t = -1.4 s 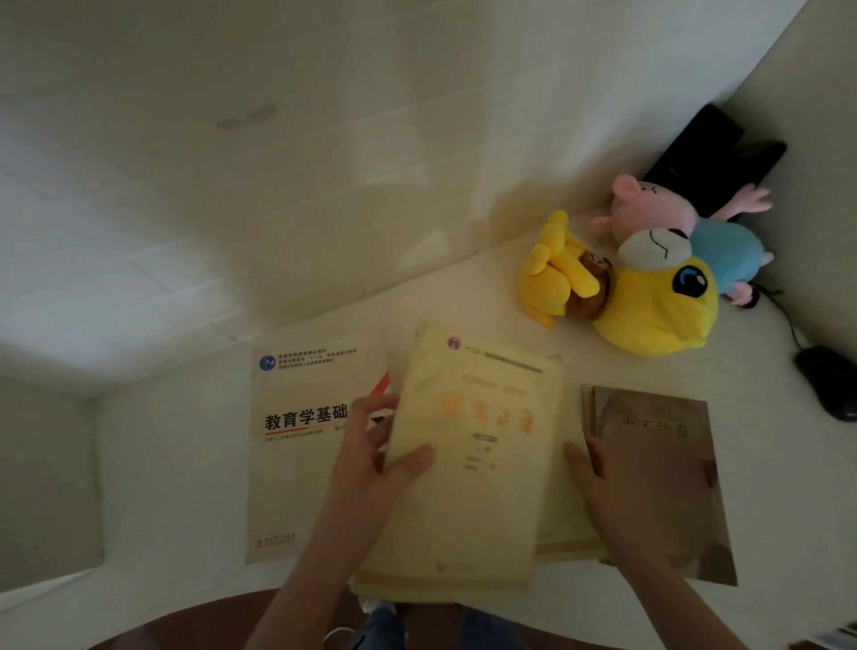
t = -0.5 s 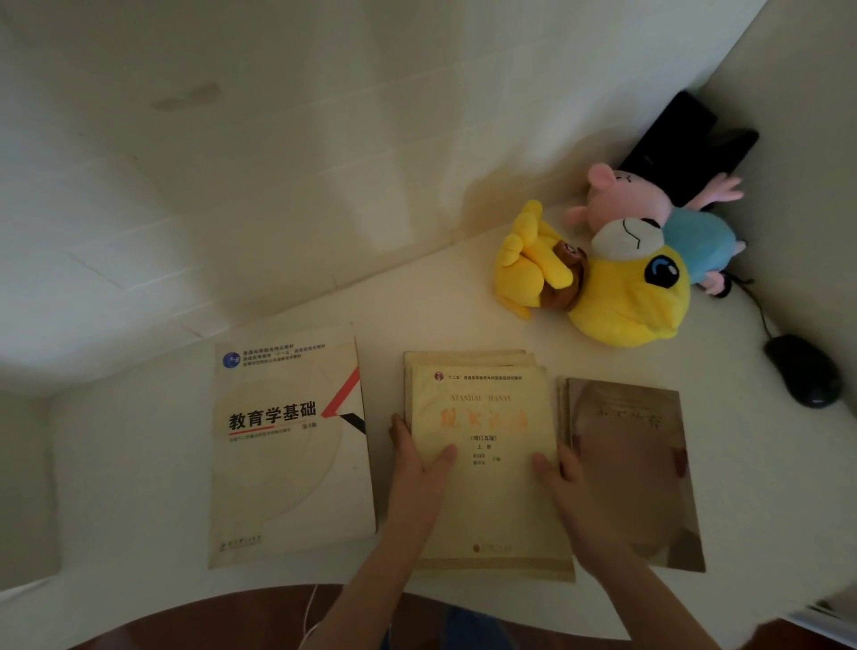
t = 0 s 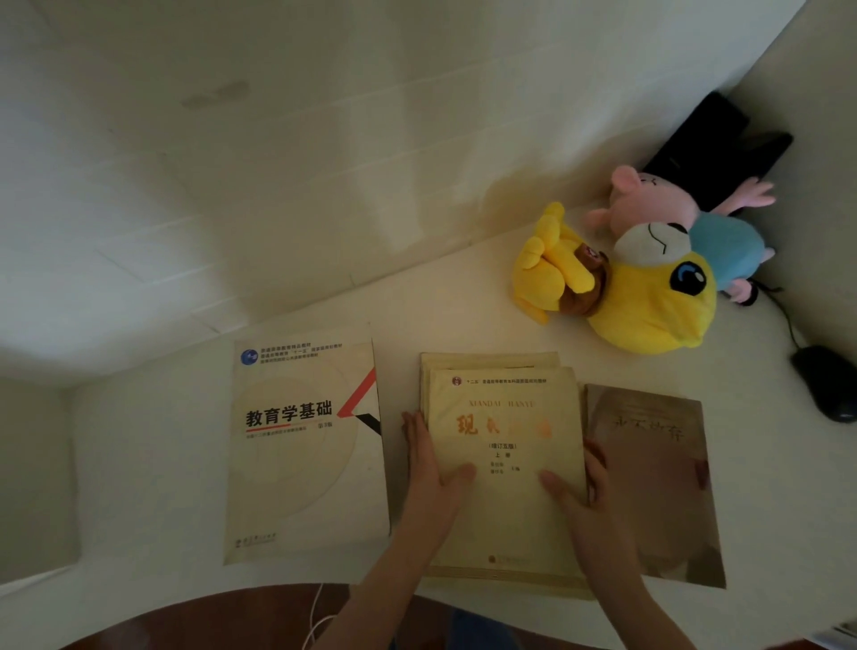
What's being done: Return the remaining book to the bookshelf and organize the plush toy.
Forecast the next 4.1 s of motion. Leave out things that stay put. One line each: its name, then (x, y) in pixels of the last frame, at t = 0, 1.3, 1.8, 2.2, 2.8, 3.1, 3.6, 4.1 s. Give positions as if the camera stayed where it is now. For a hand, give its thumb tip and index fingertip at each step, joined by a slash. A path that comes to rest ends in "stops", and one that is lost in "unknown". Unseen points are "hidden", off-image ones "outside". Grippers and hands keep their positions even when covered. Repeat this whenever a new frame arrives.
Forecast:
yellow-covered textbook stack: (506, 474) (302, 477) (199, 485) (197, 491) (298, 463) (308, 459) (300, 455) (300, 455)
white education textbook stack: (305, 442) hidden (363, 417) (501, 452) (498, 455) (499, 453) (490, 458) (497, 461)
left hand: (471, 460)/(411, 406) (273, 475)/(281, 444) (175, 479)/(215, 480) (166, 491)/(200, 492) (276, 461)/(274, 430) (275, 457)/(249, 411) (264, 433)/(201, 382) (484, 421)/(422, 412)
right hand: (541, 469)/(560, 441) (431, 413)/(414, 417) (354, 451)/(378, 422) (530, 468)/(537, 438) (471, 466)/(470, 442) (503, 467)/(562, 419) (486, 479)/(549, 414) (500, 432)/(529, 426)

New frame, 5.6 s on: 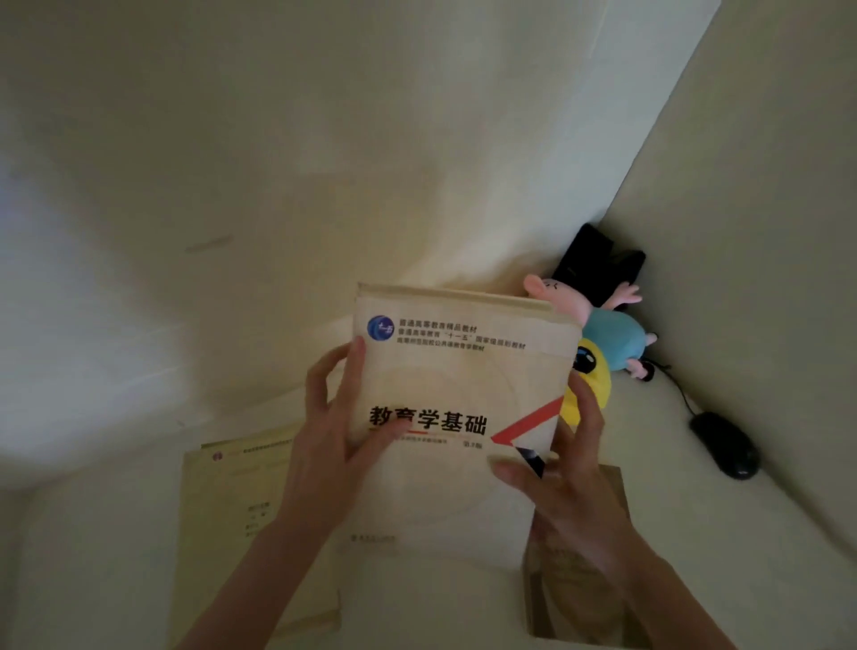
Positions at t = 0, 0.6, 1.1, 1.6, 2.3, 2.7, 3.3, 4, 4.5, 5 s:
yellow-covered textbook stack: (241, 523) (241, 523) (241, 523) (241, 523) (241, 523) (241, 523) (241, 523) (241, 523) (249, 534) (257, 533)

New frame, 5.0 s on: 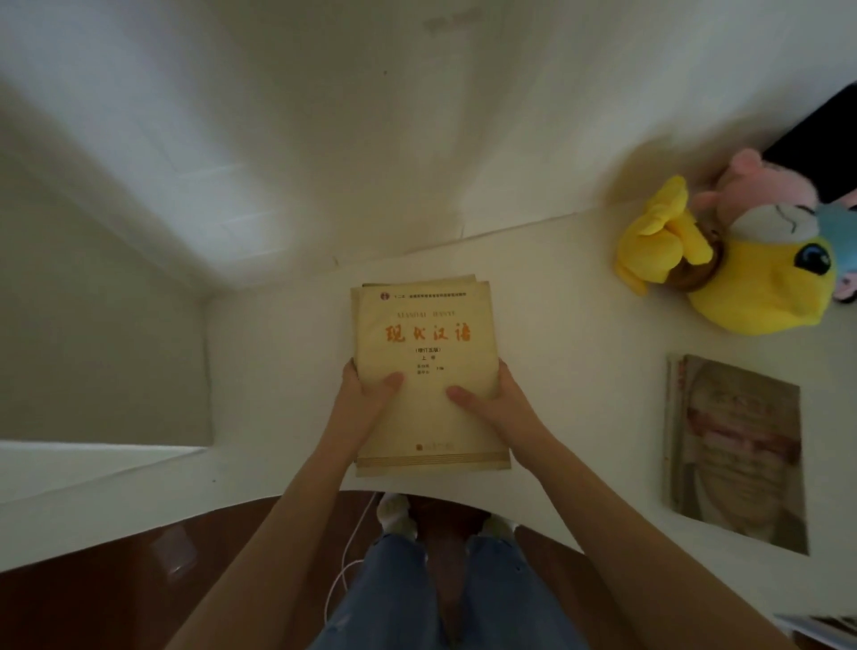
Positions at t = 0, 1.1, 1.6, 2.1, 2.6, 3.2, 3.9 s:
left hand: (401, 372)/(367, 356) (415, 357)/(367, 342) (365, 328)/(302, 264) unknown
right hand: (446, 387)/(487, 349) (457, 391)/(498, 333) (481, 391)/(550, 252) unknown

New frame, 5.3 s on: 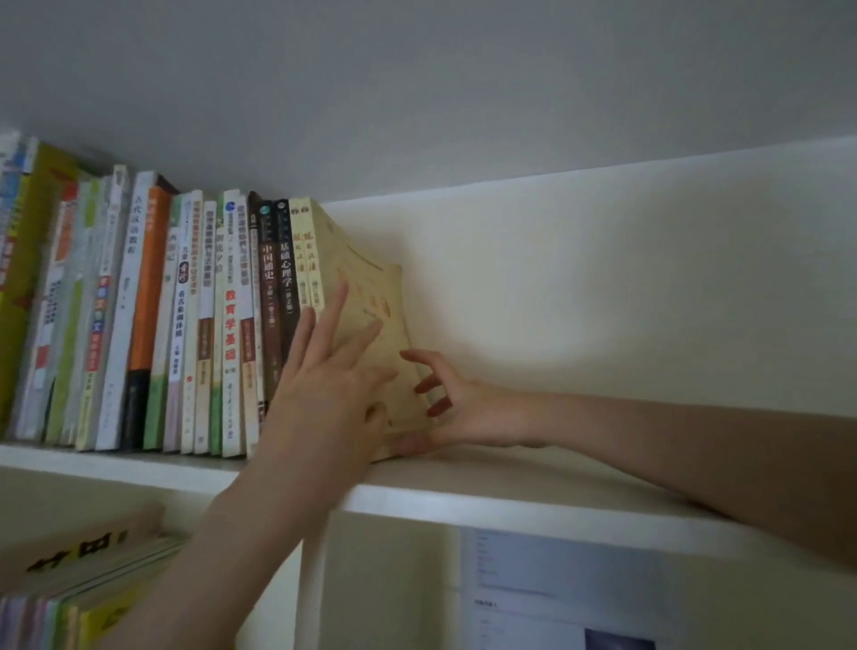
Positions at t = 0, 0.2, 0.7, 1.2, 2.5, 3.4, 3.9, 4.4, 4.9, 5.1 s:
yellow-covered textbook stack: (337, 322) (348, 318) (350, 311) (295, 277) stops
brown portrait-cover book stack: hidden hidden hidden hidden hidden hidden hidden hidden (610, 282) (439, 252)
left hand: (383, 406)/(411, 350) (395, 400)/(434, 335) (424, 384)/(435, 366) outside unknown
right hand: (395, 443)/(400, 349) (398, 440)/(409, 349) (420, 447)/(419, 364) outside/(818, 429) unknown

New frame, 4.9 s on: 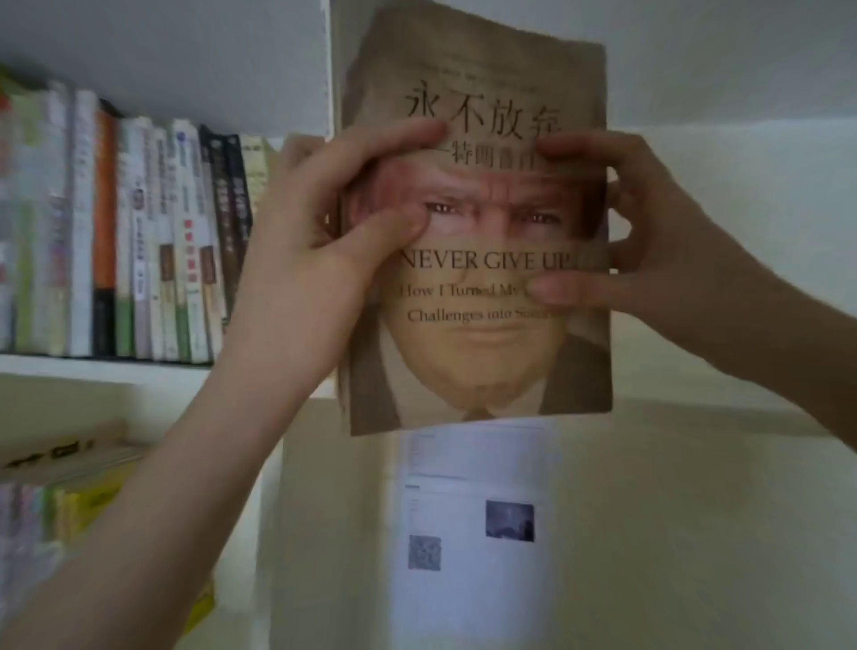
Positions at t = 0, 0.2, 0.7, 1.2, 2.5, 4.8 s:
brown portrait-cover book stack: (474, 228) (363, 194) (339, 269) (339, 266) hidden hidden
left hand: (420, 211)/(440, 121) (327, 184)/(344, 125) (351, 263)/(323, 180) (367, 283)/(335, 199) outside outside
right hand: (523, 307)/(538, 154) (411, 258)/(418, 161) (377, 330)/(355, 265) (358, 345)/(367, 279) outside outside

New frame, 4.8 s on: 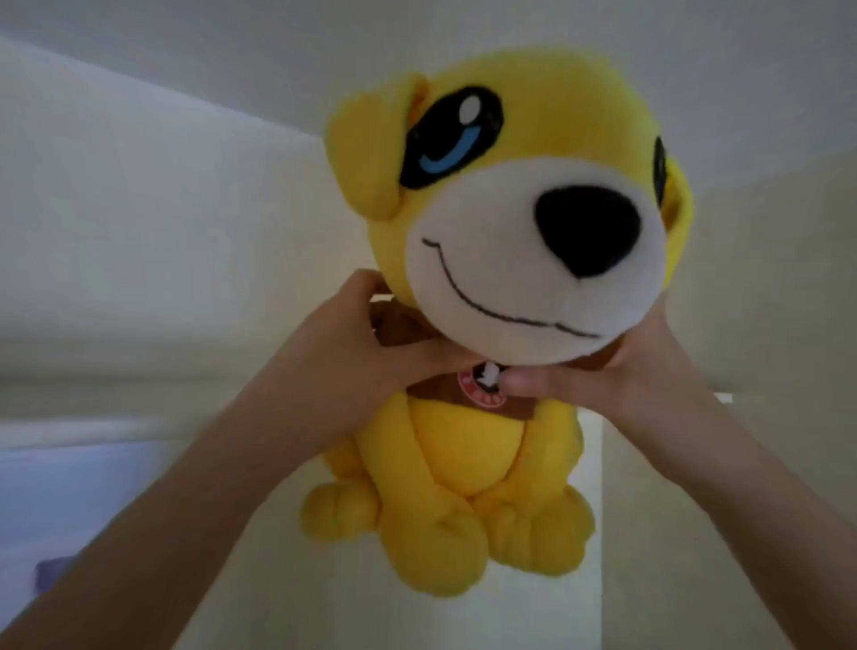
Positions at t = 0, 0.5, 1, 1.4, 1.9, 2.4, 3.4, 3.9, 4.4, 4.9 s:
yellow plush dog: (489, 328) (275, 277) (272, 280) (271, 275) (269, 292) stops
left hand: (492, 369)/(443, 287) (265, 286)/(245, 275) (236, 345)/(200, 273) (233, 342)/(200, 294) (245, 276)/(258, 245) (552, 591)/(571, 592) outside unknown
right hand: (504, 397)/(566, 246) (242, 313)/(291, 262) (234, 342)/(295, 269) (242, 338)/(303, 280) (300, 315)/(340, 267) (580, 607)/(563, 579) outside outside outside unknown

